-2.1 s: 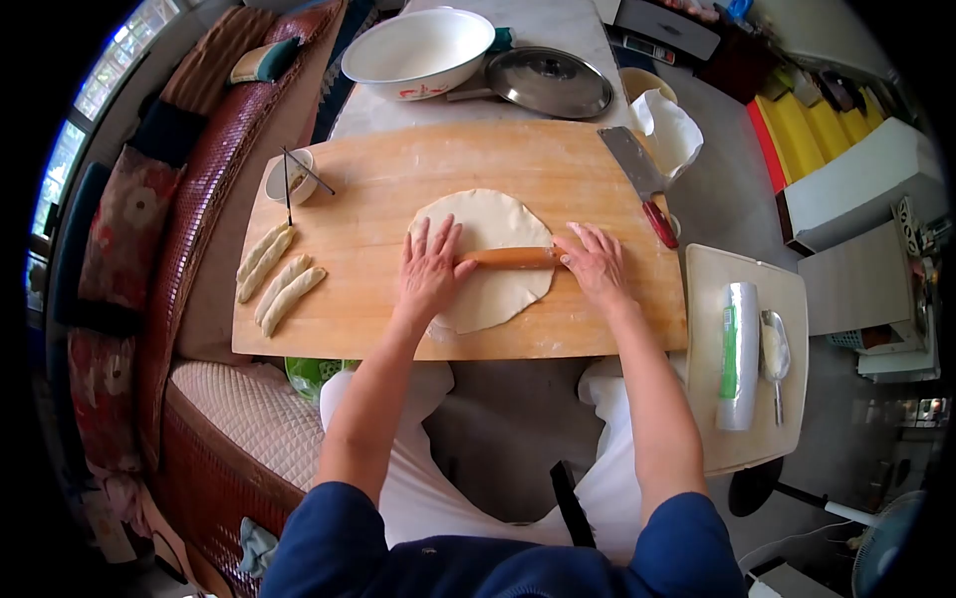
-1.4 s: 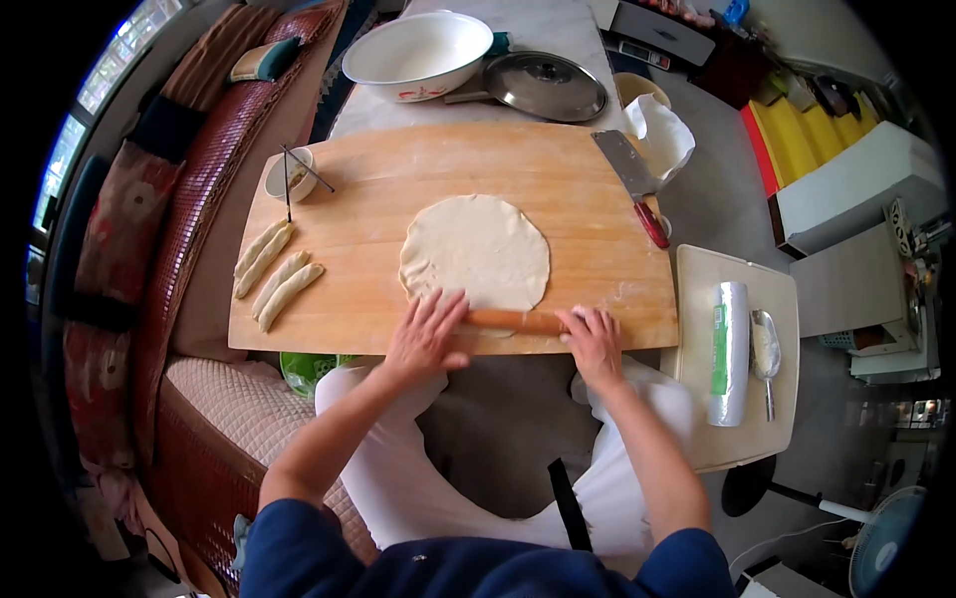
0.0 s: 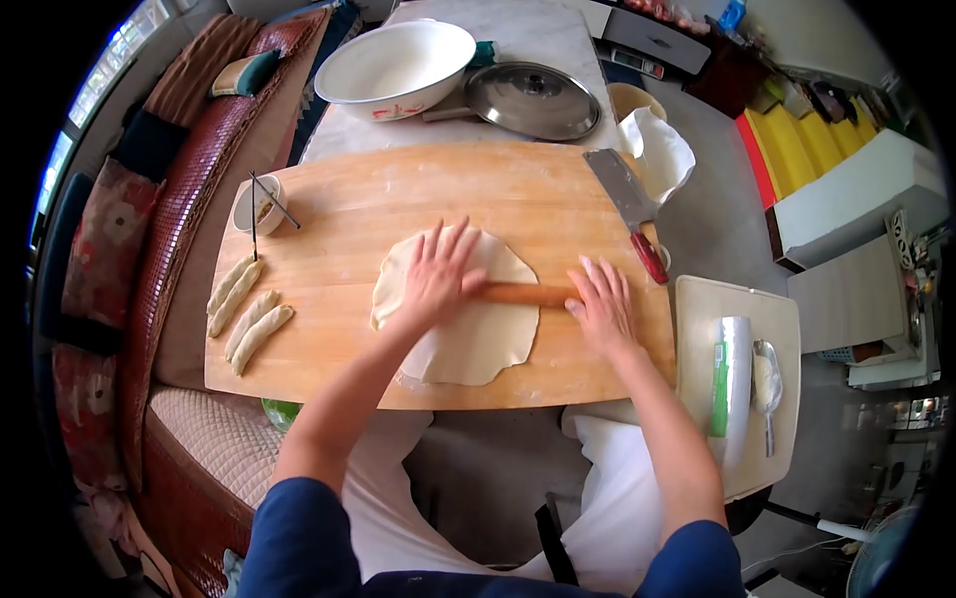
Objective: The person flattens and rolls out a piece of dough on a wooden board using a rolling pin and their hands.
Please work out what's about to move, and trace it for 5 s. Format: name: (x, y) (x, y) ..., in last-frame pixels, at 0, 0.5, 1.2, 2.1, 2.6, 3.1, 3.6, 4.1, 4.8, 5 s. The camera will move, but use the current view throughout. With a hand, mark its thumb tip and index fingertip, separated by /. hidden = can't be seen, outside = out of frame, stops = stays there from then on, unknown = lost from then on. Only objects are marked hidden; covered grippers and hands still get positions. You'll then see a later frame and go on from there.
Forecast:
wooden rolling pin: (523, 295) (534, 234) (514, 309) (514, 245) (527, 268) (560, 298) (499, 305) (463, 325) (450, 300) (419, 335)
left hand: (485, 274)/(473, 231) (485, 230)/(460, 193) (481, 337)/(469, 282) (476, 246)/(458, 203) (495, 267)/(492, 227) (521, 334)/(523, 279) (461, 327)/(458, 284) (429, 329)/(428, 282) (435, 274)/(432, 241) (396, 318)/(402, 288)
right hand: (569, 302)/(574, 272) (570, 270)/(577, 246) (570, 327)/(569, 299) (555, 257)/(558, 224) (568, 285)/(571, 261) (596, 314)/(594, 287) (547, 321)/(538, 292) (516, 346)/(503, 318) (484, 338)/(472, 305) (450, 378)/(443, 343)

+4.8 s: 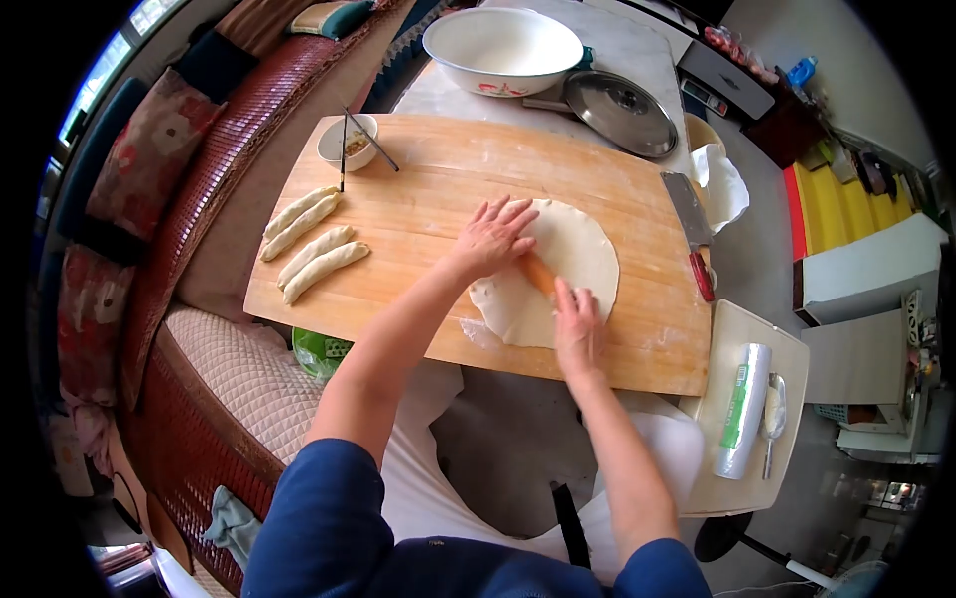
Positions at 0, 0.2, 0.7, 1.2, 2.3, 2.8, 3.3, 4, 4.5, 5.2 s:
wooden rolling pin: (538, 272) (504, 298) (549, 253) (576, 204) (604, 206) (628, 277) (620, 279) (607, 337) (589, 339) (666, 278)
left hand: (527, 246)/(529, 216) (481, 278)/(492, 252) (523, 246)/(522, 207) (558, 176)/(549, 147) (578, 185)/(571, 155) (589, 328)/(599, 274) (582, 304)/(587, 254) (561, 387)/(577, 328) (547, 389)/(558, 328) (510, 274)/(495, 272)
right hand: (561, 313)/(560, 281) (527, 343)/(531, 308) (585, 280)/(586, 252) (604, 230)/(606, 206) (634, 224)/(637, 199) (654, 295)/(658, 271) (656, 293)/(655, 272) (641, 351)/(637, 327) (629, 360)/(624, 334) (668, 335)/(684, 312)

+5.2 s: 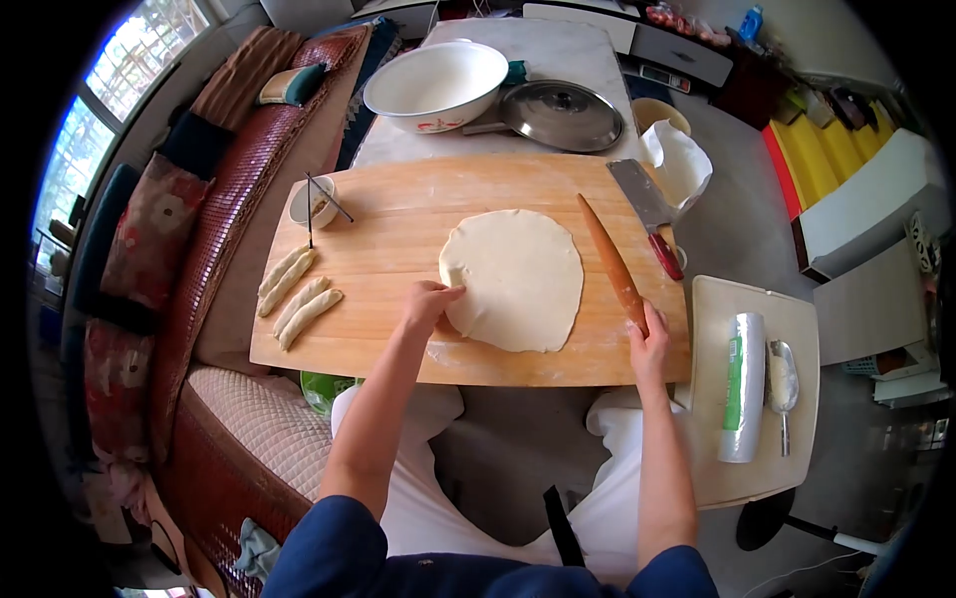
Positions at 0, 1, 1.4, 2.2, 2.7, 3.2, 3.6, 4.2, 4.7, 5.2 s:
wooden rolling pin: (614, 266) (566, 226) (528, 286) (507, 342) (533, 314) (542, 237) (553, 329) (533, 340) (481, 340) (518, 279)
round sheet of dough: (511, 280) (500, 286) (480, 293) stops
left hand: (459, 293)/(449, 295) (457, 316)/(445, 285) (419, 280)/(415, 244) (472, 391)/(466, 335) (498, 375)/(498, 320) (513, 214)/(498, 179) (518, 405)/(525, 343) (495, 389)/(498, 339) (441, 359)/(443, 314) (486, 284)/(479, 244)
right hand: (629, 323)/(640, 297) (565, 284)/(578, 277) (553, 325)/(568, 306) (554, 347)/(546, 326) (580, 317)/(572, 296) (581, 241)/(581, 217) (597, 335)/(594, 309) (578, 346)/(572, 322) (525, 362)/(521, 341) (562, 286)/(561, 260)

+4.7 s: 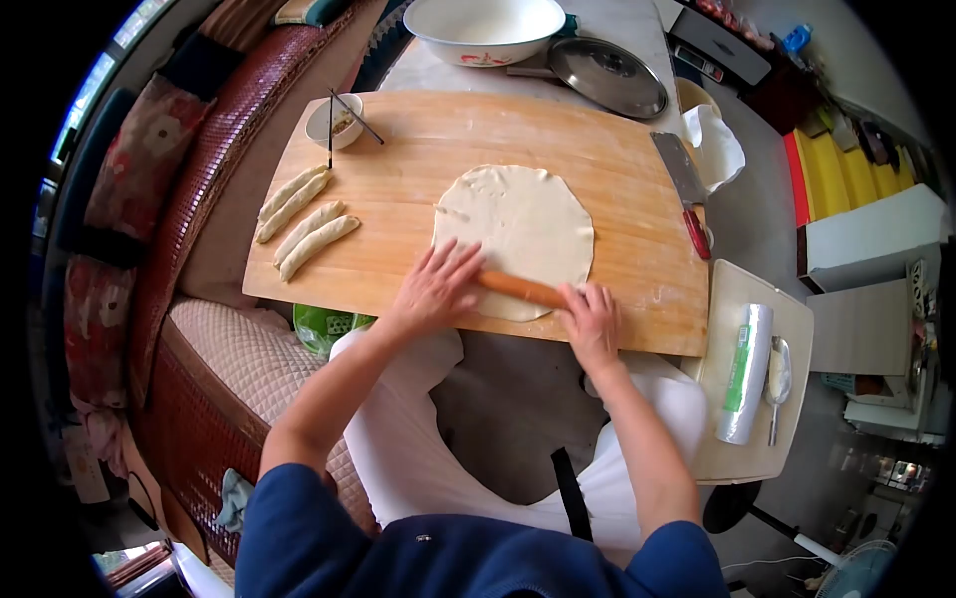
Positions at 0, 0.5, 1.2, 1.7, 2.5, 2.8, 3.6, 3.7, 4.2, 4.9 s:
wooden rolling pin: (518, 287) (561, 229) (621, 191) (540, 150) (670, 210) (634, 171) (581, 149) (553, 151) (570, 227) (588, 267)
round sheet of dough: (512, 241) (512, 241) (512, 241) (516, 238) (586, 234) (546, 208) (529, 188) (510, 185) (511, 244) (553, 250)
left hand: (470, 303)/(481, 254) (527, 229)/(525, 187) (454, 228)/(433, 194) (450, 238)/(441, 236) (525, 236)/(532, 220) (472, 190)/(476, 171) (484, 208)/(470, 184) (455, 199)/(438, 180) (459, 254)/(458, 218) (555, 265)/(551, 221)
right hand: (560, 315)/(561, 293) (602, 243)/(606, 217) (627, 245)/(644, 245) (564, 193)/(580, 185) (644, 265)/(656, 264) (616, 230)/(629, 230) (578, 208)/(590, 207) (552, 210)/(561, 208) (559, 293)/(563, 290) (632, 284)/(637, 260)

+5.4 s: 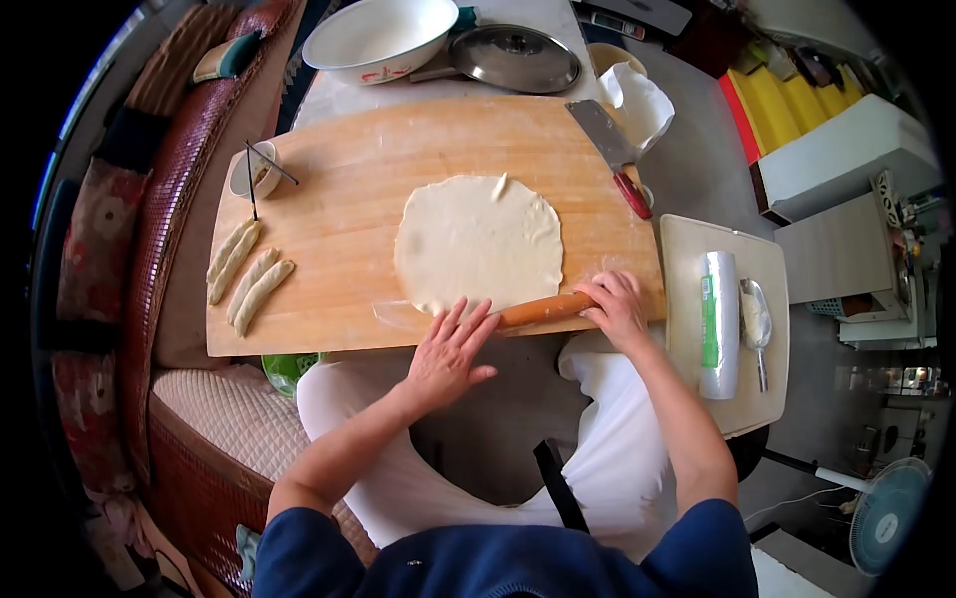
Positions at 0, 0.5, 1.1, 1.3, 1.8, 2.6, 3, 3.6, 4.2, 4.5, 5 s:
wooden rolling pin: (538, 311) (554, 222) (524, 274) (495, 237) (510, 288) (490, 264) (474, 177) (549, 192) (541, 184) (507, 189) (467, 258)
round sheet of dough: (478, 250) (478, 250) (478, 250) (478, 250) (478, 250) (478, 250) (478, 250) (486, 235) (480, 232) (454, 245) (455, 245)
left hand: (493, 373)/(493, 314) (524, 209)/(508, 170) (482, 320)/(472, 264) (459, 248)/(439, 206) (476, 364)/(473, 300) (450, 272)/(452, 223) (433, 140)/(411, 113) (429, 182)/(432, 180) (408, 205)/(406, 201) (388, 270)/(373, 239) (434, 273)/(426, 234)
right hand: (583, 314)/(581, 290) (599, 241)/(599, 211) (583, 281)/(576, 257) (543, 234)/(534, 209) (559, 287)/(546, 262) (538, 274)/(533, 250) (515, 182)/(513, 156) (574, 247)/(590, 238) (560, 239)/(567, 230) (547, 244)/(560, 230) (522, 270)/(513, 242)

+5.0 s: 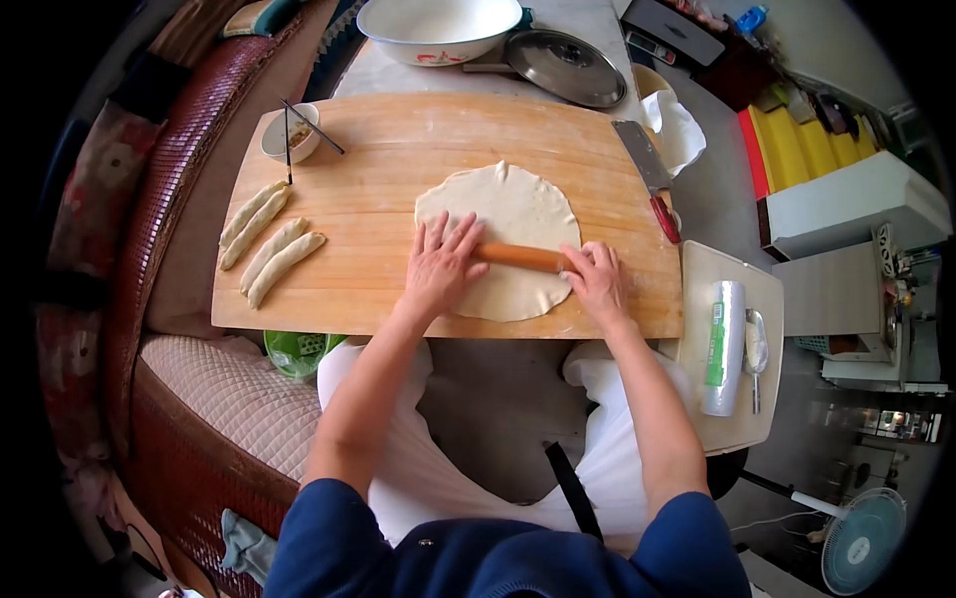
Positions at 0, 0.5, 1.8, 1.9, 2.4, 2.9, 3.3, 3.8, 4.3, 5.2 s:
wooden rolling pin: (517, 257) (524, 270) (736, 276) (776, 310) (871, 470) (742, 278) (523, 267) (539, 156) (594, 191) (501, 179)
left hand: (482, 268)/(478, 227) (472, 303)/(476, 250) (534, 261)/(531, 225) (534, 261)/(530, 225) (515, 293)/(511, 253) (451, 291)/(431, 251) (483, 290)/(472, 238) (476, 148)/(451, 115) (570, 272)/(567, 230) (480, 193)/(463, 149)
right hand: (566, 276)/(564, 249) (574, 307)/(569, 279) (730, 323)/(728, 323) (760, 351)/(758, 347) (866, 462)/(858, 465) (735, 342)/(735, 336) (576, 286)/(573, 260) (568, 181)/(577, 173) (613, 233)/(620, 230) (541, 196)/(534, 170)

